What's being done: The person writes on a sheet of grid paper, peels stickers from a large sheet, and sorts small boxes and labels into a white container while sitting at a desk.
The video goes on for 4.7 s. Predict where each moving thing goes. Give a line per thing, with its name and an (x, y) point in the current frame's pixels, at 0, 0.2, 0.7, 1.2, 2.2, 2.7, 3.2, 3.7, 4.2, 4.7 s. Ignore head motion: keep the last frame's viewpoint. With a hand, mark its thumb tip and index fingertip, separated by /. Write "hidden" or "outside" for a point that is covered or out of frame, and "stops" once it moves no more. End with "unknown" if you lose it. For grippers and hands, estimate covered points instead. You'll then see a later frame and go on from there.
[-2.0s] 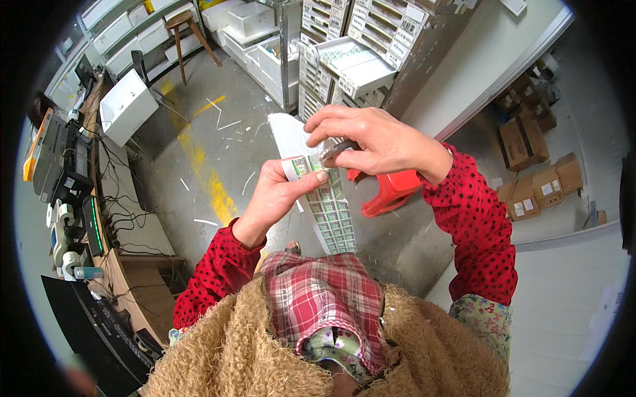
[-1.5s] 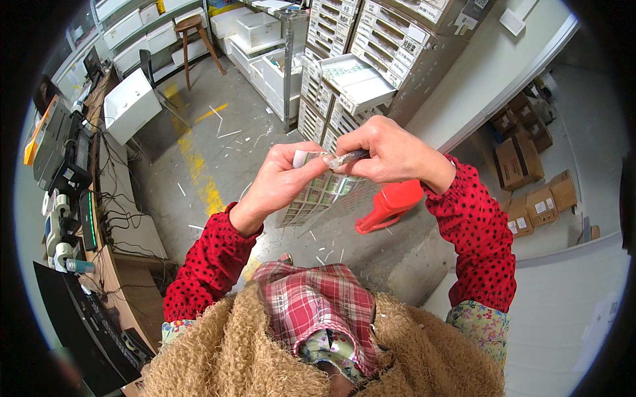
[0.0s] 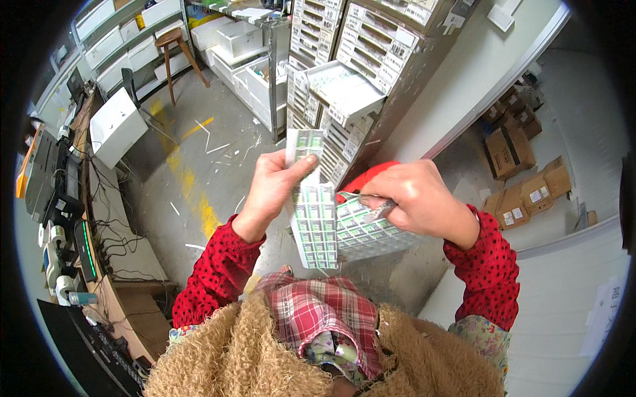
dark pen: (376, 202) (391, 182) (437, 230) (433, 184) (373, 107) (313, 35) (274, 1) outside (273, 11) (275, 18)
notched label sheet with white grid backing: (373, 230) (370, 223) (388, 228) (404, 187) (340, 111) (290, 49) (247, 31) (250, 8) (260, 26) (259, 27)
narrow strip of green labels: (312, 206) (293, 201) (292, 109) (347, 111) hidden hidden hidden hidden hidden hidden
white drawer of green label strips: (343, 89) (343, 89) (343, 89) (343, 89) (351, 79) (330, 34) hidden hidden hidden hidden
left hand: (316, 157)/(321, 158) (295, 156)/(300, 158) (305, 75)/(307, 78) (360, 84)/(355, 83) (353, 104)/(355, 102) (287, 52)/(282, 70) (240, 26)/(243, 29) (239, 6)/(244, 8) (253, 21)/(254, 25) (253, 25)/(246, 29)
right hand: (382, 202)/(375, 197) (393, 189)/(391, 183) (424, 228)/(429, 235) (425, 183)/(426, 187) (366, 106)/(371, 110) (284, 61)/(280, 52) outside/(264, 7) outside (267, 11)/(267, 12) (267, 20)/(269, 20)

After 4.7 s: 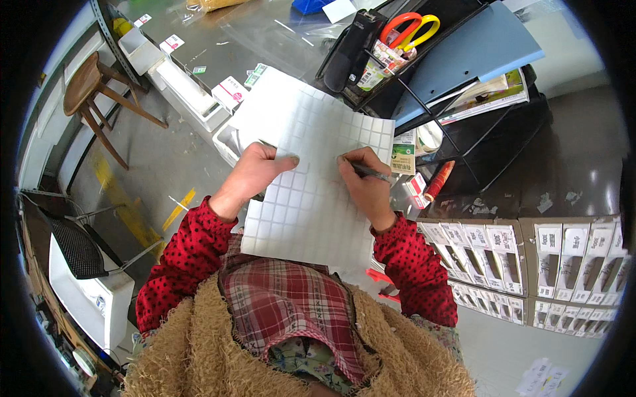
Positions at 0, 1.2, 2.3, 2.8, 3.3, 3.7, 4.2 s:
dark pen: (370, 172) (378, 175) (379, 180) (389, 180) (394, 229) (410, 243) (410, 270)
notched label sheet with white grid backing: (318, 184) (319, 182) (320, 185) (321, 183) (302, 193) (335, 207) (322, 210)
left hand: (292, 159)/(274, 176) (292, 161)/(279, 177) (293, 160)/(284, 175) (293, 161)/(293, 169) (278, 143)/(307, 149) (289, 153)/(321, 158) (260, 188)/(266, 149)
right hand: (341, 162)/(345, 162) (350, 162)/(356, 167) (351, 166)/(357, 170) (362, 165)/(365, 169) (384, 209)/(398, 190) (389, 223)/(418, 205) (388, 240)/(407, 233)

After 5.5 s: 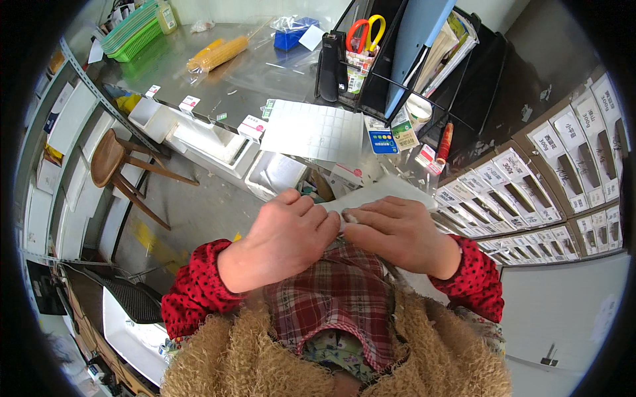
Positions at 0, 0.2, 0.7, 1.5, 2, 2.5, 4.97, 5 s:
dark pen: (391, 270) (444, 253) (409, 243) (375, 230) (436, 290) (479, 321) (524, 290) (528, 289)
notched label sheet with white grid backing: (383, 198) (343, 205) (316, 133) stops
left hand: (315, 236)/(322, 224) (270, 216)/(277, 199) (273, 156)/(292, 136) (312, 159)/(309, 137) (294, 145)/(294, 127) (469, 251)/(478, 245) (491, 322)/(492, 314) (492, 323)/(493, 316)
right hand: (367, 243)/(359, 228) (426, 216)/(425, 207) (399, 222)/(394, 199) (339, 202)/(334, 188) (429, 277)/(417, 270) (482, 308)/(472, 305) (519, 290)/(522, 285) (522, 293)/(524, 289)

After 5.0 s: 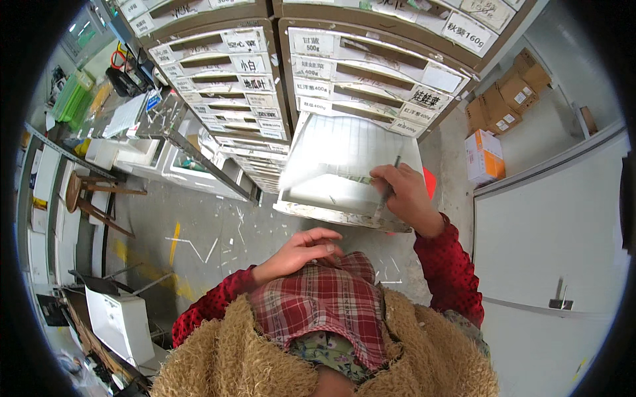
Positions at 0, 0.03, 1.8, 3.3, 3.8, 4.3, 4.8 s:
dark pen: (390, 186) (392, 181) hidden (90, 87) (102, 107) (116, 108) (114, 111)
full label sheet with white grid backing: (343, 154) (338, 152) (147, 233) (109, 136) stops
left hand: (329, 247)/(340, 236) (327, 248)/(339, 237) (147, 256)/(141, 249) (83, 159)/(90, 158) (93, 145)/(99, 147) (100, 140)/(104, 140) (99, 140)/(102, 141)
right hand: (380, 188)/(373, 176) (382, 191)/(374, 180) (308, 166)/(303, 166) (89, 86)/(88, 79) (97, 113)/(98, 115) (112, 116)/(112, 115) (111, 118)/(111, 117)

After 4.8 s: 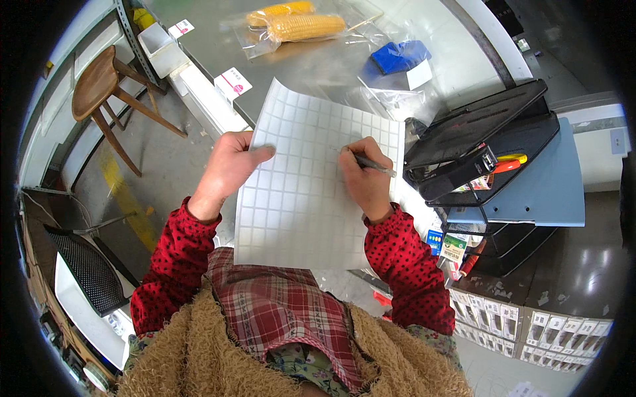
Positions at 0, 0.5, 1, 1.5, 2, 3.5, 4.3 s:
dark pen: (371, 164) (373, 165) (370, 168) (367, 171) (369, 172) (420, 165) hidden
full label sheet with white grid backing: (316, 181) (316, 182) (316, 181) (314, 179) (314, 179) (331, 177) (267, 202)
left hand: (271, 149)/(273, 151) (270, 150)/(271, 152) (270, 150)/(271, 151) (271, 149)/(272, 151) (269, 150)/(270, 152) (292, 145)/(286, 143) (168, 240)/(174, 219)
right hand: (343, 152)/(347, 156) (344, 151)/(348, 156) (344, 154)/(350, 160) (343, 157)/(347, 162) (345, 161)/(350, 164) (388, 151)/(386, 153) (401, 158)/(419, 121)

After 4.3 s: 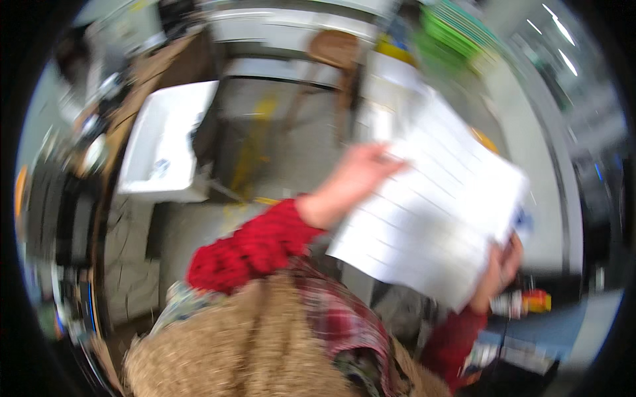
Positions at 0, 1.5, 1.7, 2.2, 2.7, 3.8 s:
dark pen: hidden outside outside (368, 371) (449, 396) (438, 324)
full label sheet with white grid backing: (432, 203) (373, 313) (387, 316) (386, 305) (475, 292) (464, 282)
left hand: (400, 164)/(399, 164) (341, 246)/(345, 239) (337, 254)/(339, 246) (350, 262)/(357, 263) (460, 250)/(474, 258) (452, 247)/(462, 251)
right hand: (489, 241)/(507, 229) (401, 366)/(420, 373) (404, 368)/(419, 374) (377, 349)/(386, 344) (432, 370)/(464, 382) (434, 314)/(446, 310)

